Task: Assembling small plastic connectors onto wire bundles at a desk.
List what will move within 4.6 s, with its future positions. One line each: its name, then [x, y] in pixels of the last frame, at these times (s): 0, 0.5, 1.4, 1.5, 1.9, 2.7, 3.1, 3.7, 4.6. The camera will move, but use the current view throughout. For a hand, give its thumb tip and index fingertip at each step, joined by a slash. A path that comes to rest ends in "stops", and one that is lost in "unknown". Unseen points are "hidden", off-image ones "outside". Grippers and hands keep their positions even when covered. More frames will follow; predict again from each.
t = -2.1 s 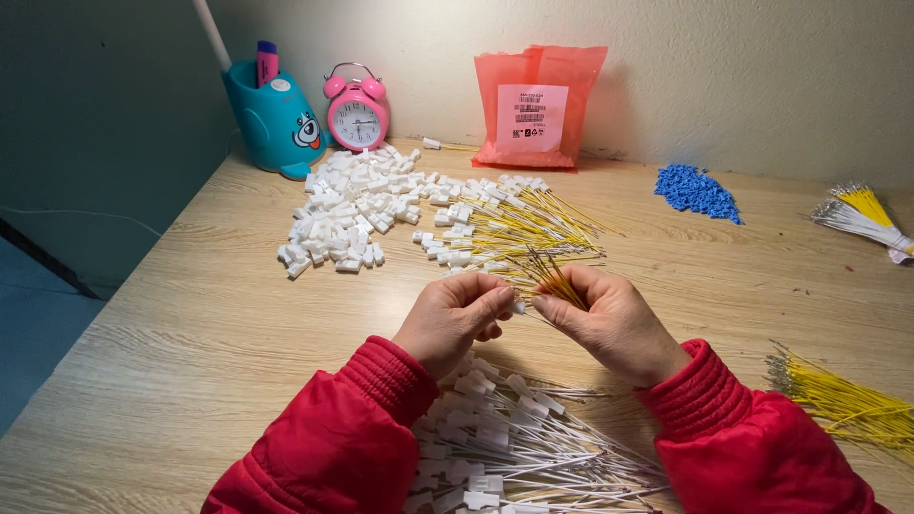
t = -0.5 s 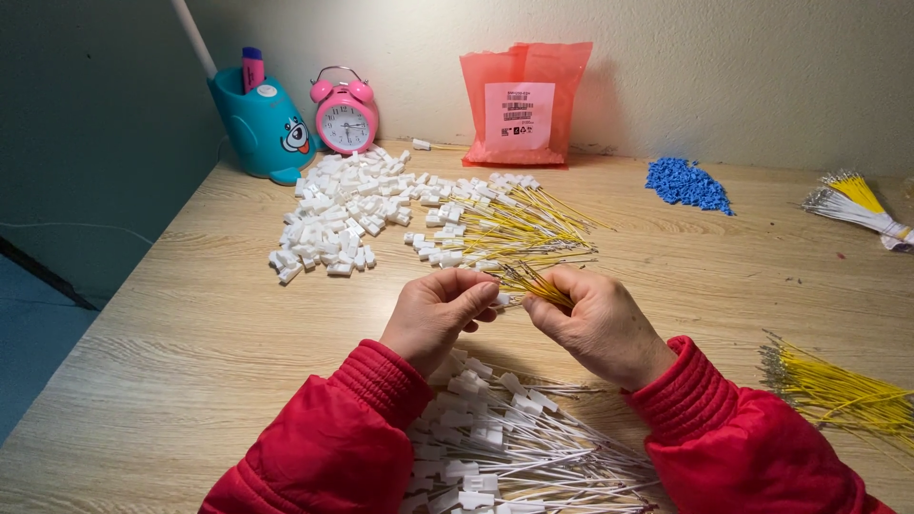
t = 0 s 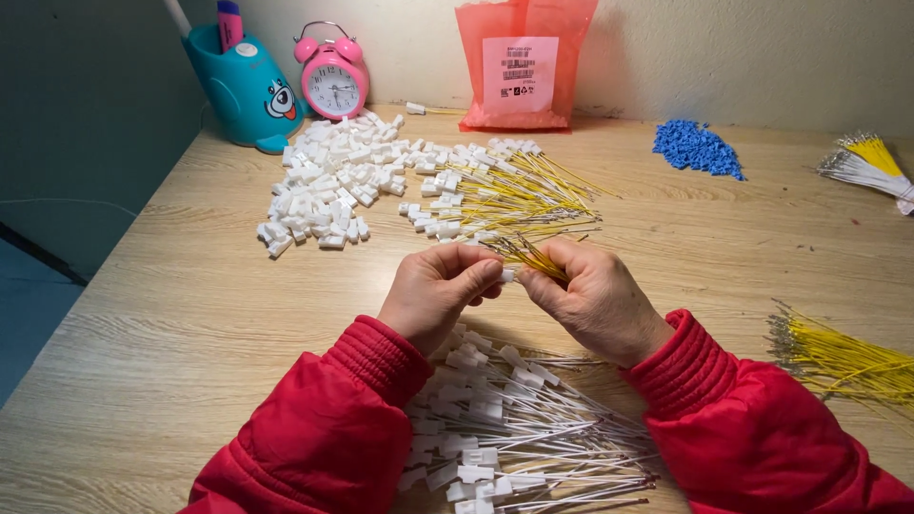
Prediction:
bunch of yellow wires: [534, 258] [631, 179] [577, 214] [576, 217] [549, 250] [548, 253] [556, 250] [556, 251] [544, 259]
white connector with wire lead: [507, 274] [482, 267] hidden hidden hidden hidden hidden hidden hidden
white connector with wire lead: hidden hidden [568, 367] [562, 343] [503, 270] [506, 273] [498, 266] [491, 261] [506, 270]
left hand: [502, 265]/[499, 259] [470, 260]/[458, 228] [571, 375]/[582, 370] [573, 350]/[582, 343] [504, 269]/[505, 257] [502, 266]/[505, 262] [489, 259]/[493, 251] [481, 244]/[491, 251] [498, 252]/[503, 258]
right hand: [528, 270]/[530, 281] [607, 192]/[597, 191] [563, 226]/[567, 251] [561, 230]/[562, 247] [539, 262]/[541, 276] [525, 271]/[524, 274] [533, 264]/[530, 264] [537, 262]/[538, 259] [529, 273]/[522, 265]

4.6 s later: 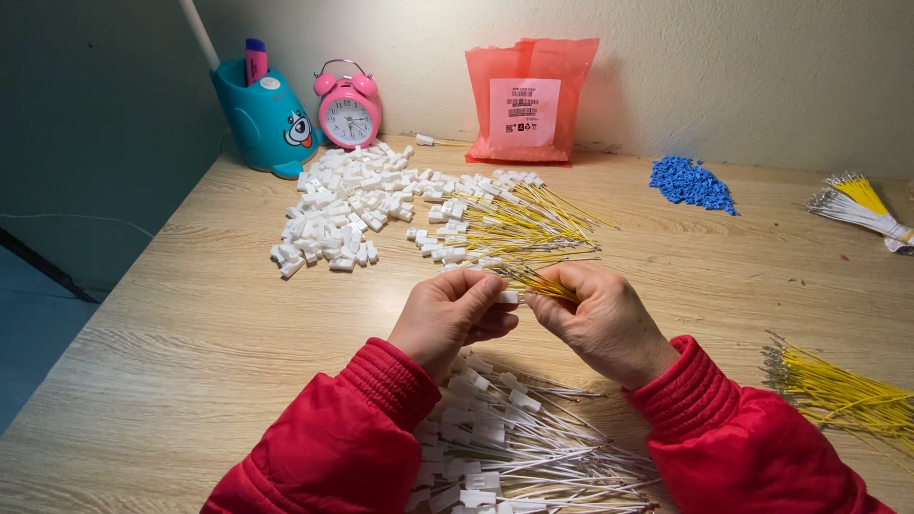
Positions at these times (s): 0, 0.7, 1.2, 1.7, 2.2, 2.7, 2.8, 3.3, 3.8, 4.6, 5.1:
bunch of yellow wires: [546, 287] [611, 224] [593, 229] [555, 265] [548, 271] [536, 236] [531, 257] [535, 284] stops
white connector with wire lead: [508, 297] [472, 280] hidden hidden hidden hidden hidden hidden hidden hidden hidden
white connector with wire lead: hidden hidden hidden [476, 359] [482, 325] [487, 302] [489, 298] [495, 298] [484, 292] stops
left hand: [501, 279]/[506, 285] [465, 275]/[467, 265] [484, 347]/[478, 338] [469, 354]/[474, 351] [473, 332]/[490, 320] [483, 307]/[492, 297] [491, 296]/[496, 283] [494, 292]/[492, 285] [481, 286]/[481, 275] [481, 294]/[484, 275] [477, 291]/[475, 274]
right hand: [530, 301]/[524, 292] [593, 236]/[580, 236] [585, 239]/[570, 247] [550, 269]/[542, 284] [543, 288]/[546, 276] [536, 250]/[529, 253] [530, 272]/[524, 280] [508, 297]/[504, 293] [519, 290]/[515, 291] [526, 297]/[516, 288] [532, 296]/[521, 288]

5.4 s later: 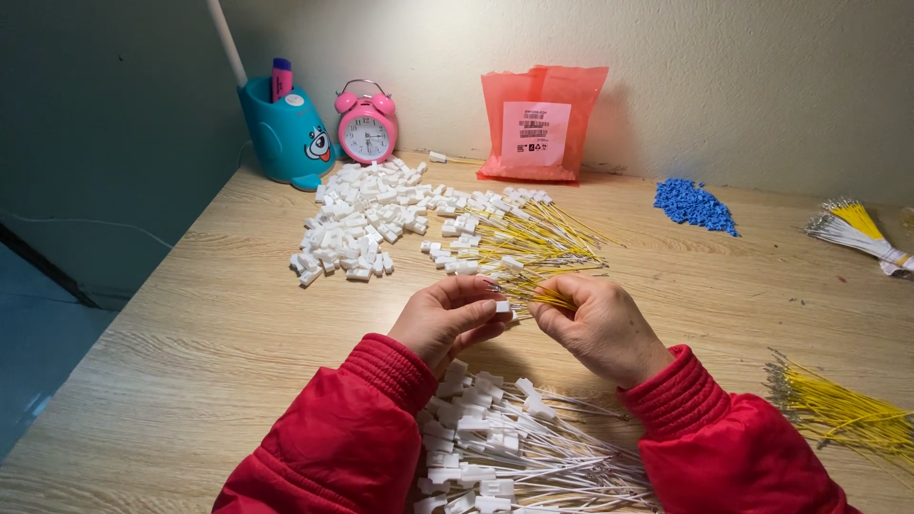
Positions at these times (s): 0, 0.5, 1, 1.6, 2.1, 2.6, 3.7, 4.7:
bunch of yellow wires: [548, 298] [540, 297] [576, 255] [542, 277] [546, 286] [539, 296] [541, 301] [534, 299]
white connector with wire lead: [503, 307] [507, 308] [482, 297] hidden hidden hidden hidden hidden
white connector with wire lead: hidden hidden hidden [458, 372] [487, 312] [495, 309] [496, 304] [505, 310]
left hand: [497, 305]/[494, 288] [500, 308]/[496, 292] [482, 297]/[478, 279] [453, 375]/[455, 364] [486, 329]/[493, 306] [493, 306]/[497, 299] [491, 299]/[492, 289] [499, 306]/[500, 296]
right hand: [540, 310]/[532, 304] [529, 311]/[525, 305] [565, 258]/[555, 259] [533, 285]/[533, 298] [527, 305]/[522, 301] [525, 306]/[524, 308] stops

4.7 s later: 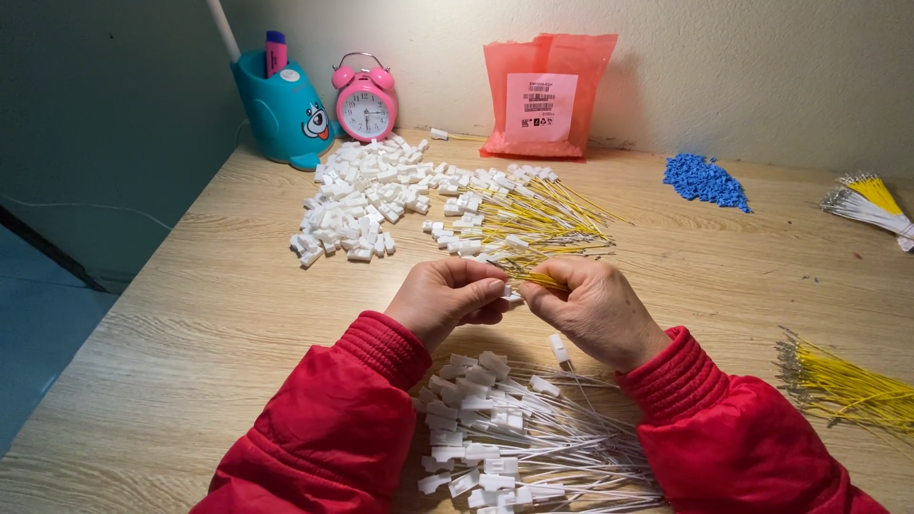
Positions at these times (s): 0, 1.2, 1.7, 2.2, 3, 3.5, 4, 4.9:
bunch of yellow wires: [538, 278] [588, 208] [564, 243] [554, 266] [559, 261] [561, 263] [559, 264] [549, 272]
white connector with wire lead: hidden [552, 364] [539, 310] [509, 274] [511, 280] [509, 277] stops
left hand: [503, 286]/[504, 276] [558, 354]/[566, 360] [531, 304]/[546, 293] [511, 264]/[510, 260] [512, 270]/[508, 272] [501, 267]/[505, 273] [494, 255]/[503, 269] [494, 256]/[503, 270]
right hand: [530, 288]/[528, 293] [588, 216]/[579, 239] [556, 253]/[553, 268] [544, 277]/[533, 273] [536, 272]/[529, 266] [547, 276]/[541, 276] [549, 280]/[544, 279] [535, 285]/[530, 286]

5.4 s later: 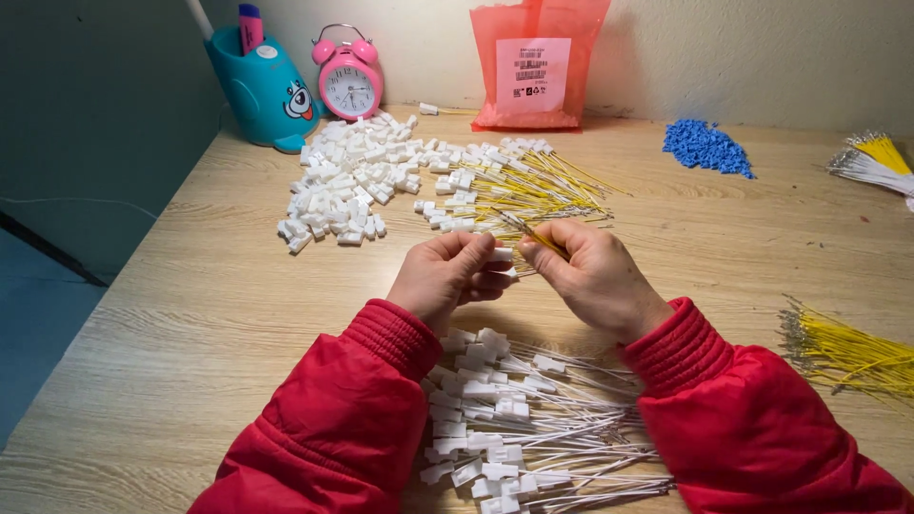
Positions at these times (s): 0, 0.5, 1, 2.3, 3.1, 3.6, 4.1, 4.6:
bunch of yellow wires: [541, 238] [601, 166] [556, 219] [528, 248] [549, 248] [545, 251] [539, 256] [567, 188]
white connector with wire lead: [501, 254] [493, 274] hidden hidden hidden hidden hidden hidden
white connector with wire lead: hidden hidden [504, 346] [490, 268] [488, 255] [494, 259] [499, 264] [476, 270]
left hand: [497, 236]/[500, 248] [505, 314]/[500, 269] [502, 354]/[502, 337] [495, 258]/[496, 255] [481, 242]/[494, 240] [490, 246]/[500, 247] [495, 251]/[501, 253] [476, 249]/[477, 238]
right hand: [527, 246]/[525, 254] [596, 179]/[583, 196] [551, 224]/[551, 243] [529, 258]/[519, 262] [535, 258]/[529, 255] [529, 258]/[527, 259] [522, 264]/[518, 262] [561, 203]/[559, 201]

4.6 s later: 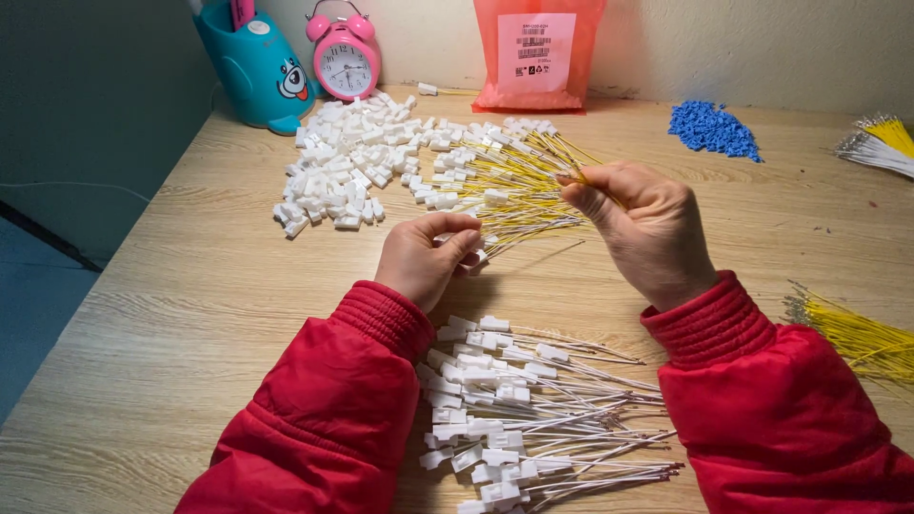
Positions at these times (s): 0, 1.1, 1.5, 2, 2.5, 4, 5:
bunch of yellow wires: [573, 171] [550, 230] [550, 238] [560, 230] [555, 233] [532, 233] [524, 259]
white connector with wire lead: [478, 256] [507, 253] stops
white connector with wire lead: hidden [499, 287] [502, 260] [494, 242] [498, 242] [500, 245] [516, 250]
left hand: [478, 235]/[479, 224] [506, 294]/[512, 273] [502, 260]/[502, 239] [493, 243]/[497, 228] [493, 240]/[498, 228] [493, 251]/[495, 235] [485, 298]/[487, 275]
right hand: [567, 187]/[564, 185] [540, 239]/[534, 239] [541, 248]/[528, 244] [543, 241]/[538, 243] [544, 245]/[538, 241] [530, 240]/[523, 247] [528, 267]/[518, 265]

